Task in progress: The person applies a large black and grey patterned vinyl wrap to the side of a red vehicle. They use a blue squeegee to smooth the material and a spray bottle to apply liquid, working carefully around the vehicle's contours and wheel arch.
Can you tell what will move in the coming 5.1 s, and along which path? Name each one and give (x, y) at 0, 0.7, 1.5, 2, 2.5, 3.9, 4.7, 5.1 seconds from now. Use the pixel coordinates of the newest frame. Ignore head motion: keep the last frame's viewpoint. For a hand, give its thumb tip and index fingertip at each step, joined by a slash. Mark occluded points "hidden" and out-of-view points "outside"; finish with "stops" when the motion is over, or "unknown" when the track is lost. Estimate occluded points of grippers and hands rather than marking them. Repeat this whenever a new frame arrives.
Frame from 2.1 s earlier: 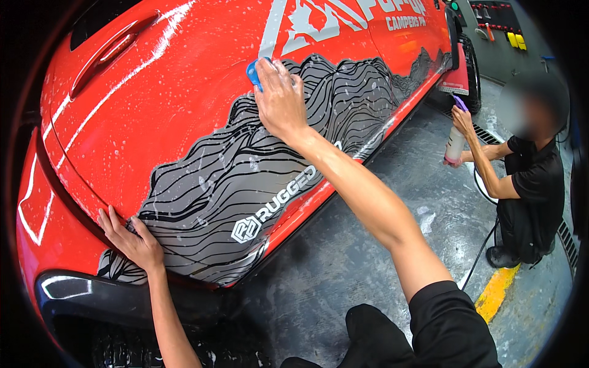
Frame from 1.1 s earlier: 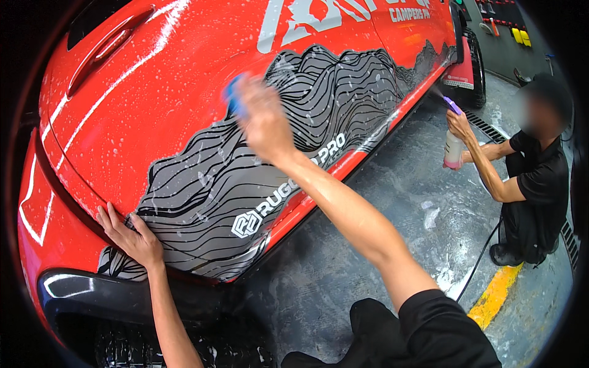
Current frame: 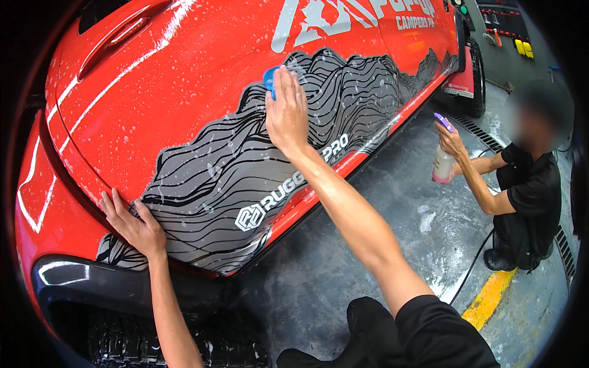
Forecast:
blue squeegee pad: (272, 82) (263, 72) (260, 62) (265, 64) (268, 61) (204, 201) (275, 116) (278, 159)
right hand: (258, 98)/(271, 71) (249, 96)/(256, 65) (258, 79)/(263, 54) (265, 80)/(266, 55) (267, 79)/(268, 54) (183, 167)/(203, 168) (273, 122)/(268, 101) (264, 174)/(271, 148)

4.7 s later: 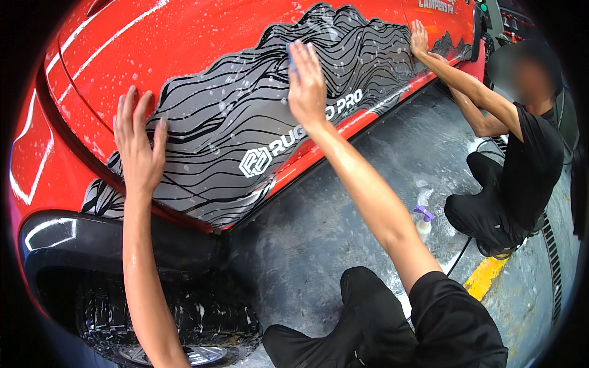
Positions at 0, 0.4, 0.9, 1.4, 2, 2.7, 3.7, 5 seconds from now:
blue squeegee pad: (293, 59) (289, 104) (284, 107) (298, 111) (312, 118) (274, 112) (299, 103) (252, 132)
right hand: (289, 65)/(287, 43) (272, 119)/(283, 92) (281, 127)/(288, 97) (296, 131)/(301, 101) (307, 134)/(314, 108) (279, 134)/(275, 101) (298, 125)/(302, 93) (258, 153)/(257, 120)

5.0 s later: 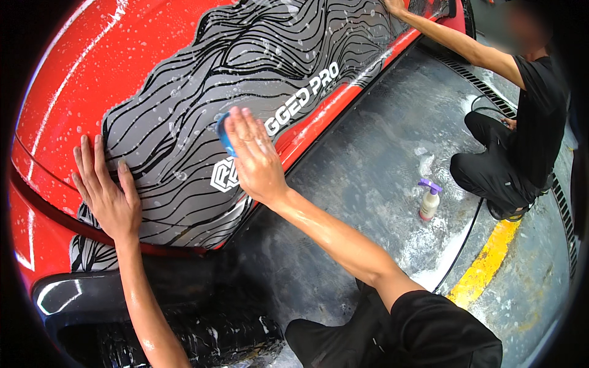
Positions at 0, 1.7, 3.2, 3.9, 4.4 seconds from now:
blue squeegee pad: (226, 133) (276, 106) (245, 104) (286, 104) (276, 129)
right hand: (239, 155)/(228, 119) (281, 124)/(281, 89) (254, 126)/(240, 95) (287, 126)/(282, 99) (277, 147)/(269, 120)

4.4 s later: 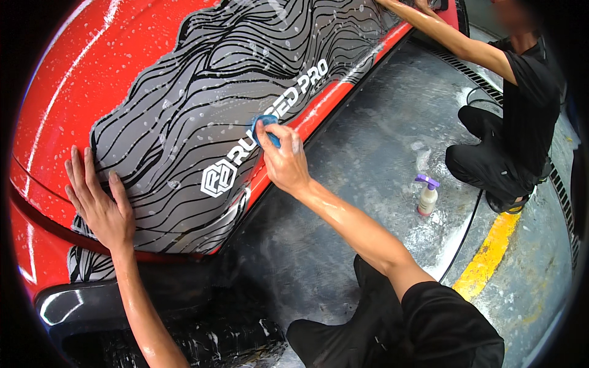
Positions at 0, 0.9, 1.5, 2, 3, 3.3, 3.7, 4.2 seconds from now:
blue squeegee pad: (265, 131) (271, 140) (271, 125) (265, 123) (250, 149) (257, 137) (262, 149) (262, 149)
right hand: (267, 148)/(257, 122) (270, 153)/(262, 126) (271, 142)/(266, 113) (272, 141)/(263, 116) (261, 164)/(253, 137) (262, 156)/(259, 126) (267, 160)/(259, 135) (264, 159)/(256, 133)

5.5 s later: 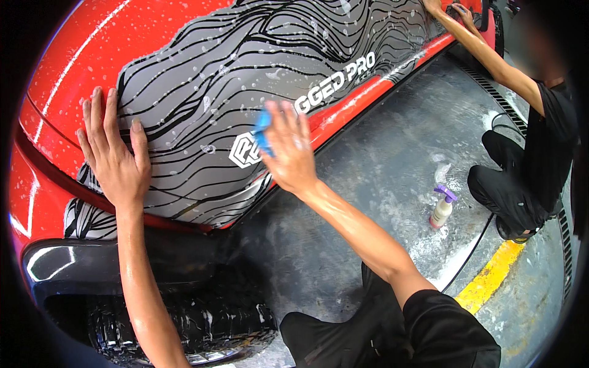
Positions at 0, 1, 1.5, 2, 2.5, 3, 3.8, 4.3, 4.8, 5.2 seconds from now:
blue squeegee pad: (264, 132) (237, 133) (269, 126) (243, 129) (249, 135) (255, 123) (219, 141) (209, 143) (218, 133) (207, 128)
right hand: (261, 152)/(261, 121) (250, 148)/(215, 130) (284, 130)/(244, 118) (272, 128)/(225, 124) (267, 143)/(232, 123) (261, 138)/(240, 107) (247, 140)/(199, 135) (234, 147)/(188, 137) (238, 135)/(195, 124) (233, 130)/(197, 124)

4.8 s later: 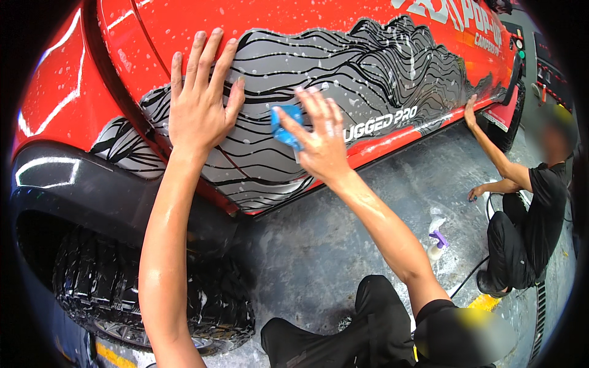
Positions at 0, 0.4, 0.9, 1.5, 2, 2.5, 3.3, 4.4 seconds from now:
blue squeegee pad: (287, 125) (283, 117) (273, 124) (267, 127) (300, 117) (250, 138) (228, 150) (247, 167)
right hand: (300, 134)/(274, 109) (300, 128)/(279, 109) (291, 135)/(272, 128) (285, 139)/(270, 129) (312, 126)/(294, 116) (264, 141)/(238, 118) (238, 153)/(209, 128) (255, 171)/(227, 150)

